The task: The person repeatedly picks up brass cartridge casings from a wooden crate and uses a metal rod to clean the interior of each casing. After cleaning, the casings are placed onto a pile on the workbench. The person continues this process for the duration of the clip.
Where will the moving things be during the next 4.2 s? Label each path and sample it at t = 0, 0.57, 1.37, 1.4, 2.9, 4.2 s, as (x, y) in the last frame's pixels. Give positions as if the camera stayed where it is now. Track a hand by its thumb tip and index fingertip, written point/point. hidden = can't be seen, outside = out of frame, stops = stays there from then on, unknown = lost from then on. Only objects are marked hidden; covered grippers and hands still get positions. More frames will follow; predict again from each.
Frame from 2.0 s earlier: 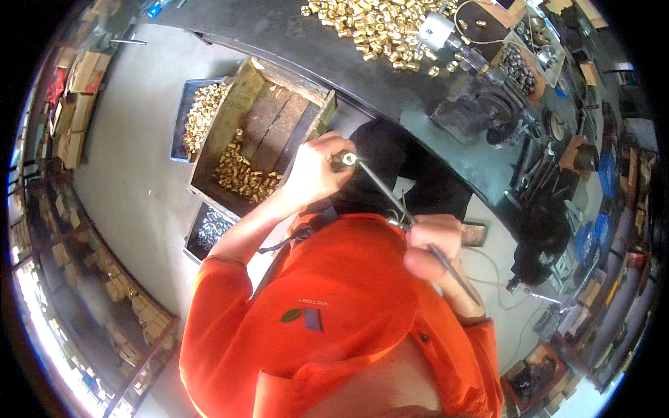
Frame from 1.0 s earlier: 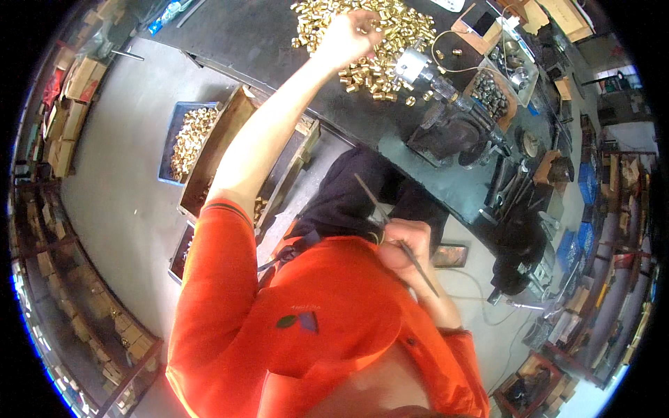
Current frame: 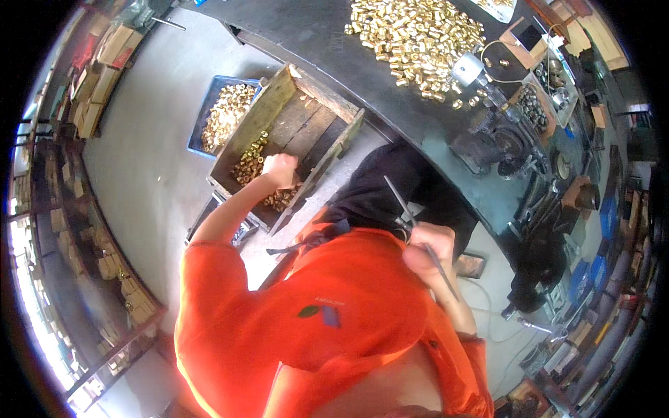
brass casing: hidden (372, 207) (367, 182) (367, 180) hidden hidden
left hand: (295, 177)/(291, 169) (371, 189)/(373, 210) (373, 191)/(378, 182) (370, 187)/(375, 177) (282, 158)/(290, 147) (280, 173)/(273, 175)

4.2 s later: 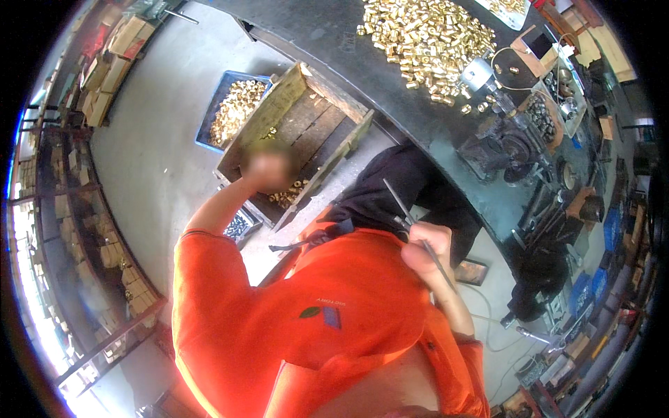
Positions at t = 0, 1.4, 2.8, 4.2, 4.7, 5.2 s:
long thin metal rod file: (420, 235) (412, 236) (424, 250) (422, 237) stops
short metal plug gauge: (405, 224) (394, 222) (405, 243) (407, 226) (404, 227) (403, 220)
brass casing: hidden (352, 185) (373, 183) hidden hidden hidden
left hand: (287, 169)/(280, 171) (351, 175)/(362, 177) (371, 188)/(377, 179) (304, 134)/(310, 126) (298, 165)/(294, 159) (370, 168)/(365, 188)
right hand: (408, 247)/(424, 249) (395, 250)/(415, 247) (405, 271)/(431, 269) (410, 248)/(426, 251) (403, 247)/(424, 251) (398, 247)/(422, 247)

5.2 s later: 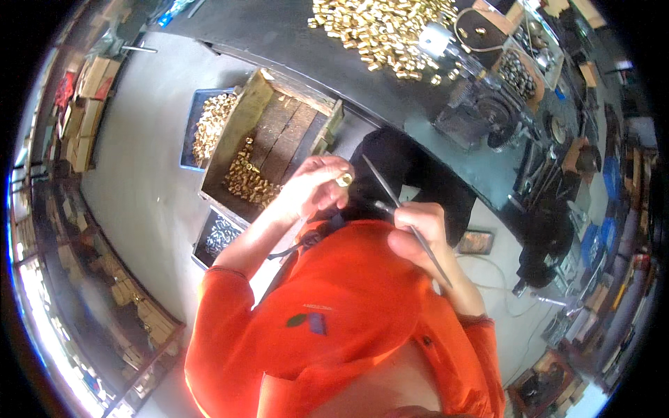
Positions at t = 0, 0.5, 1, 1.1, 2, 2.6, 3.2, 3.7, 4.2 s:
long thin metal rod file: (408, 219) (397, 208) (406, 210) (412, 213) (406, 214) (419, 217) (408, 216) (412, 221) (410, 224)
short metal plug gauge: (387, 208) (379, 203) (389, 200) (392, 198) (381, 196) (402, 206) (391, 210) stops
brass casing: (344, 179) (366, 196) (377, 190) (376, 189) (368, 161) (354, 13) hidden hidden hidden
left hand: (344, 161)/(343, 181) (372, 185)/(365, 195) (381, 196)/(383, 187) (377, 192)/(381, 186) (366, 170)/(369, 157) (365, 21)/(367, 8) (284, 189)/(281, 183) (282, 186)/(277, 183) (282, 192)/(283, 184)
right hand: (386, 236)/(412, 231) (382, 231)/(402, 225) (387, 223)/(405, 220) (396, 225)/(415, 223) (382, 222)/(405, 218) (404, 227)/(424, 231) (392, 235)/(416, 233) (402, 231)/(418, 232) (395, 236)/(414, 233)

